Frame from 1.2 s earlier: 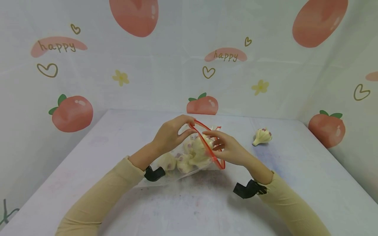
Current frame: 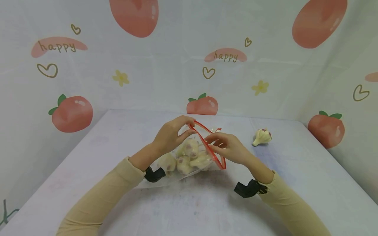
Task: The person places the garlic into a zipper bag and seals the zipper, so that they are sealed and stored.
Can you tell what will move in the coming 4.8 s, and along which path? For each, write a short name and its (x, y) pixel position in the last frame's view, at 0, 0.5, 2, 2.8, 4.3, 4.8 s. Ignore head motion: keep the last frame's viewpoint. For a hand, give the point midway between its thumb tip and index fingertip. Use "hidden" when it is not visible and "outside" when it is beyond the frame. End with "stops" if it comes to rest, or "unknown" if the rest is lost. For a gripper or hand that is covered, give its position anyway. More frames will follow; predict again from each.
right hand: (206, 145) (217, 143) (259, 127) (267, 130) (263, 133) (263, 131)

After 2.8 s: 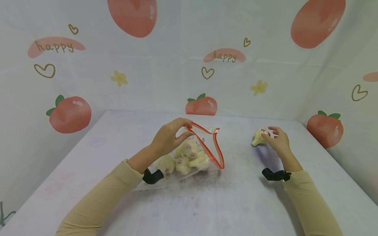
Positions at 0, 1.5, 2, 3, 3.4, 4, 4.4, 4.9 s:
white garlic bulb: (261, 136) (262, 136) (262, 135) (255, 131) (254, 131) (249, 131) (245, 131) (241, 132)
right hand: (267, 130) (262, 133) (262, 131) (254, 128) (253, 127) (248, 128) (245, 128) (241, 129)

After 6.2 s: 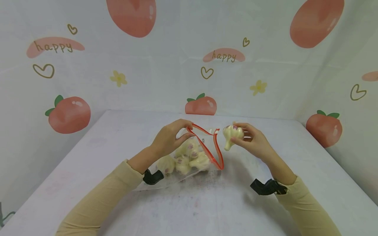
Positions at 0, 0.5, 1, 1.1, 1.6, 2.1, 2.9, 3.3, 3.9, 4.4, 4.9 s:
white garlic bulb: (233, 134) (229, 137) (227, 139) (226, 139) (223, 141) (219, 143) (213, 147) (212, 148) (208, 148) (204, 149) (199, 149)
right hand: (231, 132) (228, 136) (225, 138) (225, 138) (222, 141) (218, 143) (210, 148) (209, 149) (206, 148) (202, 147) (197, 145)

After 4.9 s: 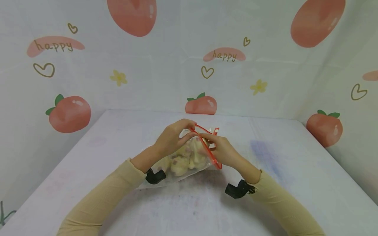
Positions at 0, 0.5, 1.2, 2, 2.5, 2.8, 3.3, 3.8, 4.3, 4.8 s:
clear zipper bag with red seal: (184, 159) (184, 159) (184, 159) (184, 159) (183, 162) (179, 155) (180, 157) (183, 155) (191, 148) (193, 145)
left hand: (193, 133) (194, 133) (192, 133) (192, 134) (202, 144) (216, 172) (219, 178) (215, 178) (206, 177) (197, 175)
right hand: (197, 144) (192, 144) (204, 143) (212, 136) (214, 134) (215, 134) (215, 134) (221, 130) (227, 126) (230, 127)

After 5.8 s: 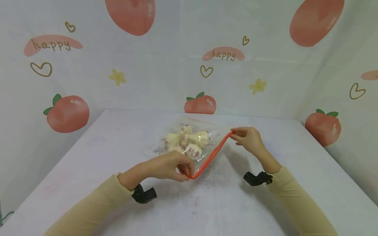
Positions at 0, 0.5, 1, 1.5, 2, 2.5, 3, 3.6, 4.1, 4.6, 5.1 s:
left hand: (187, 180) (193, 173) (205, 135) (218, 120) (227, 119) (226, 125) (226, 126) (225, 125) (224, 124) stops
right hand: (229, 134) (228, 131) (231, 130) (228, 129) (227, 128) (225, 127) (226, 129) (226, 130) (224, 134) (223, 137) (222, 139)

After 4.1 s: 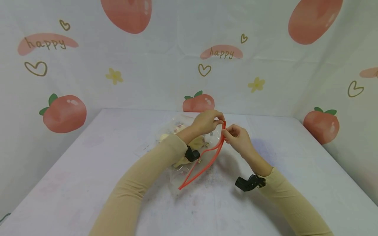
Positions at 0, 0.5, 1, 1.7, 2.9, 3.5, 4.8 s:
left hand: (223, 123) (222, 122) (221, 121) (221, 121) (219, 119) (218, 118) (215, 115)
right hand: (222, 133) (221, 136) (220, 138) (218, 142) (216, 146) (214, 149) (209, 156)

